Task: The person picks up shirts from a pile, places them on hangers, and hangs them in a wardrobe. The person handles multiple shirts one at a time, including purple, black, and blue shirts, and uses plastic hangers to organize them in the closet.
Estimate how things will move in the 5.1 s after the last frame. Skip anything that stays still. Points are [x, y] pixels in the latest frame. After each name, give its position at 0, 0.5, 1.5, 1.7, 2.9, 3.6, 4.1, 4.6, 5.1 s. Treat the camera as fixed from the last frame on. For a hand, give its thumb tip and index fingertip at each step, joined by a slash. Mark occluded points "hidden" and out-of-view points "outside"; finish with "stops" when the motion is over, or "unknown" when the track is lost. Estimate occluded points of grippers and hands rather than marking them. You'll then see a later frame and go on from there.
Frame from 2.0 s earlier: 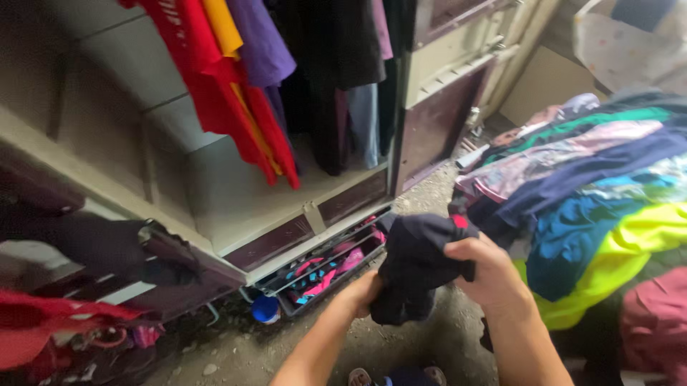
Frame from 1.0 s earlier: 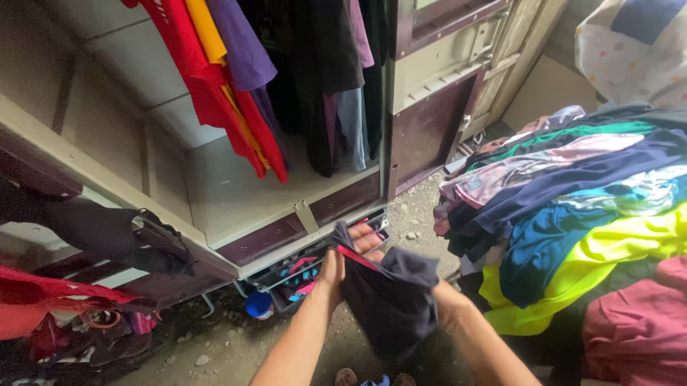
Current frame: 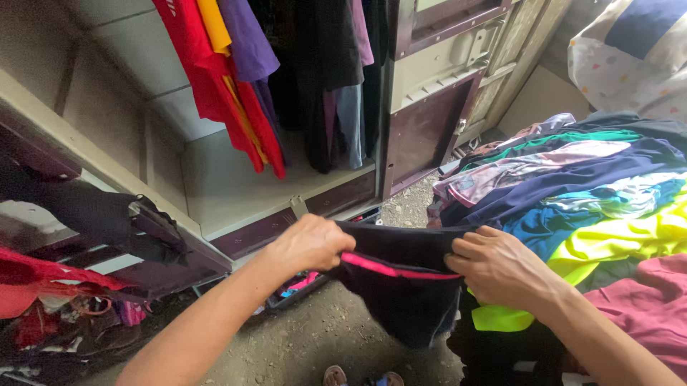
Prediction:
black shirt with pink collar trim: [403, 281] [427, 256] [413, 274] [405, 251] [452, 220] [435, 244] [414, 273] [398, 246] [361, 190]
left hand: [334, 255]/[340, 251] [427, 247]/[418, 242] [415, 242]/[429, 246] [377, 223]/[398, 230] [379, 247]/[359, 227] [332, 248]/[335, 231] [403, 236]/[393, 226] [395, 255]/[381, 215] [319, 148]/[318, 145]
right hand: [467, 277]/[450, 261] [445, 212]/[435, 172] [432, 256]/[417, 265] [457, 235]/[439, 234] [534, 185]/[527, 165] [545, 203]/[513, 181] [426, 259]/[455, 189] [413, 224]/[416, 221] [433, 242]/[429, 247]

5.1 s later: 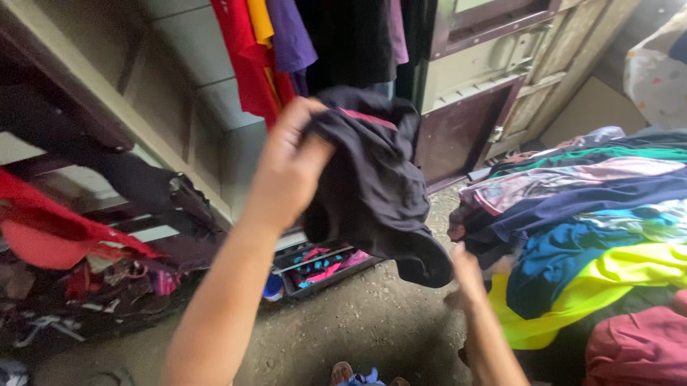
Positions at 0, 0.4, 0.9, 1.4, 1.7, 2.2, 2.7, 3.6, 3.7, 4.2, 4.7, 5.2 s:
black shirt with pink collar trim: [370, 182] [328, 229] [333, 272] [377, 259] [414, 272] [420, 279] [403, 290] [435, 288] [434, 285] [397, 261] [400, 282] [424, 255]
left hand: [332, 139]/[331, 136] [290, 193]/[300, 190] [282, 283]/[299, 266] [363, 242]/[370, 229] [399, 274]/[410, 250] [396, 259]/[401, 259] [402, 257]/[405, 234] [407, 310]/[412, 291] [406, 287]/[415, 276] [380, 226]/[414, 241] [358, 277]/[352, 247] [419, 246]/[410, 254]
right hand: [445, 244]/[440, 249] [405, 225]/[406, 232] [364, 225]/[357, 195] [383, 274]/[376, 273] [436, 255]/[427, 251] [453, 247]/[437, 243] [405, 285]/[423, 242] [466, 254]/[451, 244] [467, 256]/[459, 244] [442, 278]/[446, 261] [472, 228]/[455, 226] [422, 257]/[428, 228]

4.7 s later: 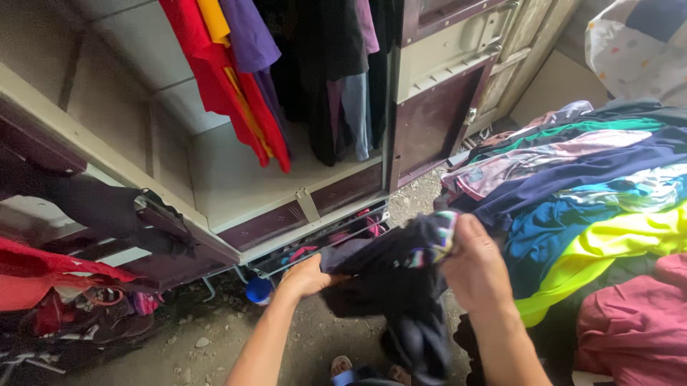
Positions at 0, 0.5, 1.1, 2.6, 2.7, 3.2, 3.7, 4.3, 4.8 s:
black shirt with pink collar trim: [395, 281] [418, 252] [401, 238] [430, 233] [427, 225] [364, 225] [398, 268] [388, 245] [369, 237]
left hand: [351, 278]/[342, 248] [412, 244]/[403, 252] [385, 202]/[412, 203] [321, 230]/[310, 201] [306, 200]/[293, 183] [334, 202]/[357, 206] [387, 266]/[392, 275] [304, 241]/[302, 223] [296, 228]/[283, 195]
right hand: [464, 221]/[447, 219] [417, 255]/[419, 224] [419, 277]/[406, 253] [525, 231]/[505, 215] [512, 232]/[495, 214] [423, 265]/[421, 260] [441, 171]/[436, 175] [501, 224]/[498, 209] [470, 286]/[459, 282]

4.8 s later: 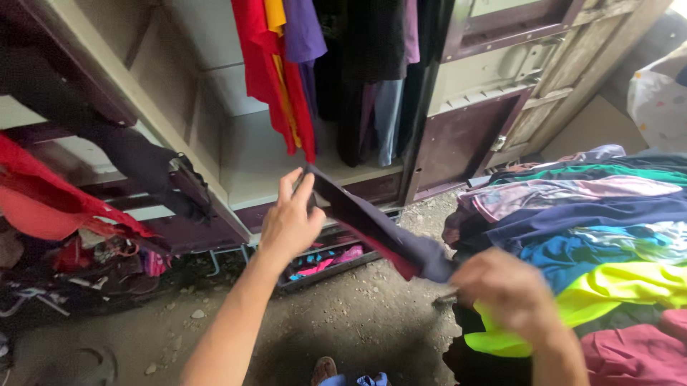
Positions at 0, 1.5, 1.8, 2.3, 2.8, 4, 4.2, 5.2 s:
black shirt with pink collar trim: [381, 231] [402, 237] [363, 221] [279, 171] [201, 104] [275, 147] [315, 183] [450, 266]
green plastic hanger: hidden hidden hidden outside outside [324, 32] [402, 47] [548, 266]
left hand: [314, 210]/[309, 177] [377, 253]/[368, 235] [283, 229]/[277, 216] [196, 196]/[193, 192] [173, 163]/[160, 126] [174, 130]/[181, 123] [257, 128]/[259, 129] [364, 172]/[371, 139]
right hand: [470, 296]/[459, 288] [431, 163]/[421, 155] [421, 155]/[418, 134] [327, 85]/[322, 75] outside [390, 95]/[381, 102] [468, 146]/[451, 150] [681, 351]/[652, 335]

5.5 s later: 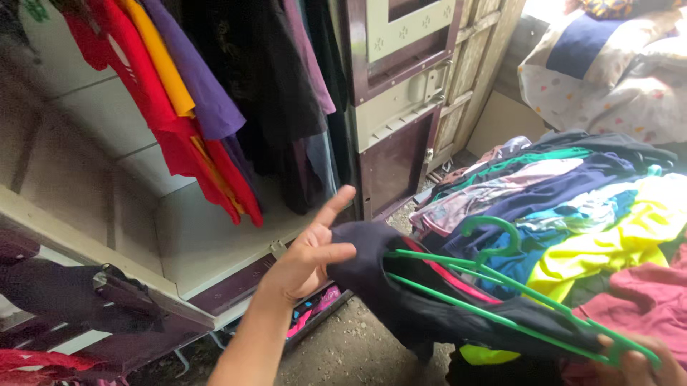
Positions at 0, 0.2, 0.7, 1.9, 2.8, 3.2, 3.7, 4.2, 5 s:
black shirt with pink collar trim: [440, 306] [459, 318] [456, 313] [369, 312] [419, 315] [400, 316] [341, 202] [203, 92] [164, 55]
green plastic hanger: [499, 289] [492, 295] [456, 289] [395, 267] [381, 293] [375, 268] [281, 77] outside outside
left hand: [350, 253]/[354, 193] [370, 286]/[387, 257] [375, 288]/[372, 273] [324, 293]/[324, 272] [329, 313]/[333, 294] [326, 274]/[326, 253] [227, 73]/[215, 56] [182, 91]/[154, 77] [238, 123]/[223, 105]
right hand: [635, 347]/[612, 338] [632, 351]/[609, 343] [597, 314]/[576, 306] [417, 297]/[398, 292] [462, 280]/[466, 236] [477, 279]/[475, 252] [364, 111]/[364, 77] outside outside

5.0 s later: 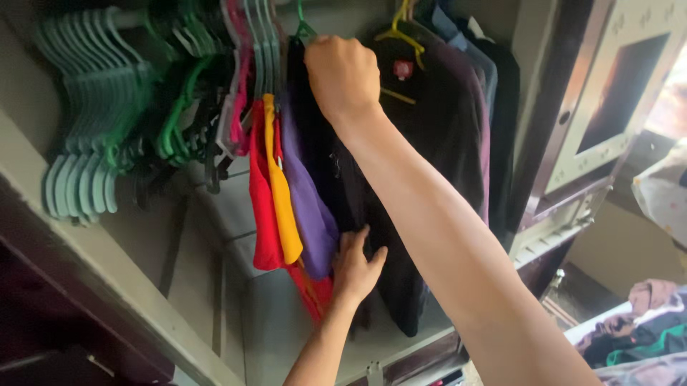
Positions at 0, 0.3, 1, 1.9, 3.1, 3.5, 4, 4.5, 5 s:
black shirt with pink collar trim: [343, 188] [366, 215] hidden hidden hidden hidden hidden hidden hidden
green plastic hanger: [305, 32] [327, 26] hidden hidden hidden hidden hidden hidden hidden
left hand: [387, 251]/[370, 228] [371, 264]/[361, 238] [433, 284]/[417, 261] outside outside outside outside outside outside
right hand: [329, 57]/[329, 54] [351, 56]/[352, 55] [389, 219]/[389, 209] outside unknown

